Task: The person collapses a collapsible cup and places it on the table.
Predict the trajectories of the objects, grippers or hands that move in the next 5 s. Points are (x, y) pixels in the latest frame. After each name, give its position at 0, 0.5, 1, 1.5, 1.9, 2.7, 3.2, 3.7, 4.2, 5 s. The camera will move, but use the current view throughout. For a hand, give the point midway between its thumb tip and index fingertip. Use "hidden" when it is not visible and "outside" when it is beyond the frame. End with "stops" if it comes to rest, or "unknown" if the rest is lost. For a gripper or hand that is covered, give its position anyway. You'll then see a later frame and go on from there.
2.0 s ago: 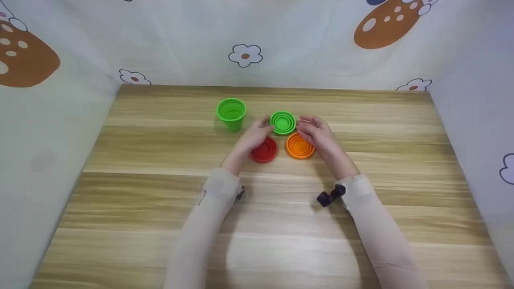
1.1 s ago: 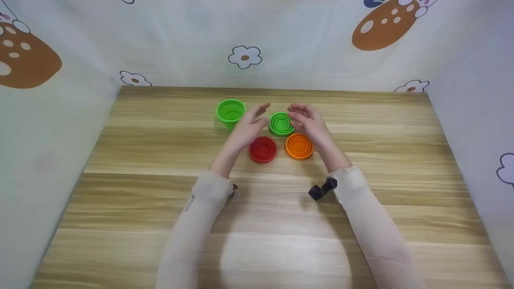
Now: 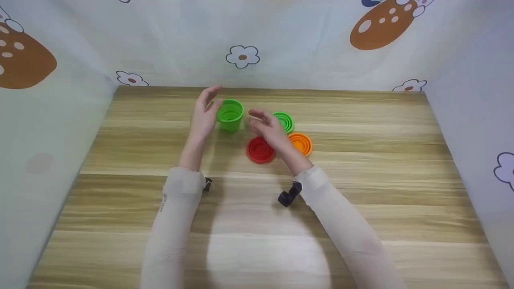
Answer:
green collapsible cup: (230, 115) (229, 115) (240, 115) (267, 134) (280, 142) (287, 149) (285, 146) (288, 144) (284, 141) (286, 138)
left hand: (217, 95) (213, 117) (230, 113) (257, 132) (272, 137) (276, 138) (275, 136) (274, 140) (274, 136) (277, 137)
right hand: (248, 118) (241, 122) (253, 119) (271, 129) (287, 137) (293, 139) stops

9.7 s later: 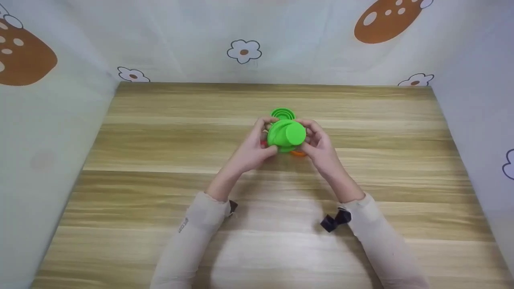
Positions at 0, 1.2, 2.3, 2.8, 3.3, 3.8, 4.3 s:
green collapsible cup: (287, 136) (288, 135) (286, 137) (283, 139) (282, 144) stops

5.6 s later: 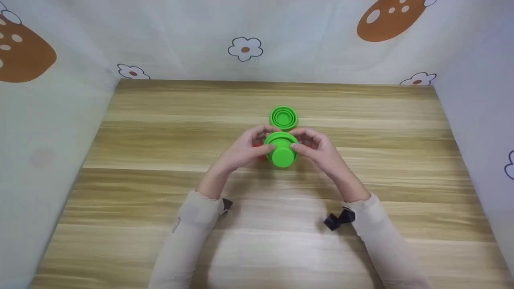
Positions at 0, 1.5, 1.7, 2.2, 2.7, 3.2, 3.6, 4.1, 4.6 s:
green collapsible cup: (281, 149) (281, 151) (282, 150) (283, 146) (283, 143) (285, 141) (283, 139) stops

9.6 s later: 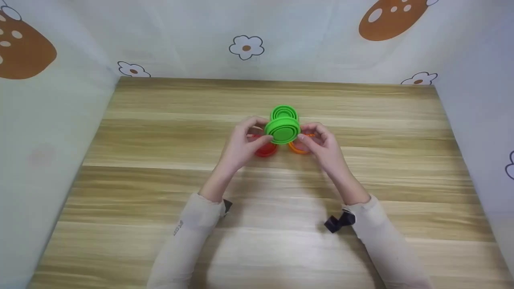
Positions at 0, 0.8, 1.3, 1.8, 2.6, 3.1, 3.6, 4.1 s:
green collapsible cup: (283, 131) (281, 133) (283, 127) (281, 121) (264, 110) (255, 110) (250, 113) (247, 117)
left hand: (269, 134) (266, 135) (264, 129) (261, 125) (246, 114) (238, 111) (234, 111) (232, 113)
right hand: (295, 136) (294, 134) (295, 131) (295, 126) (281, 117) (271, 117) (265, 119) (259, 121)

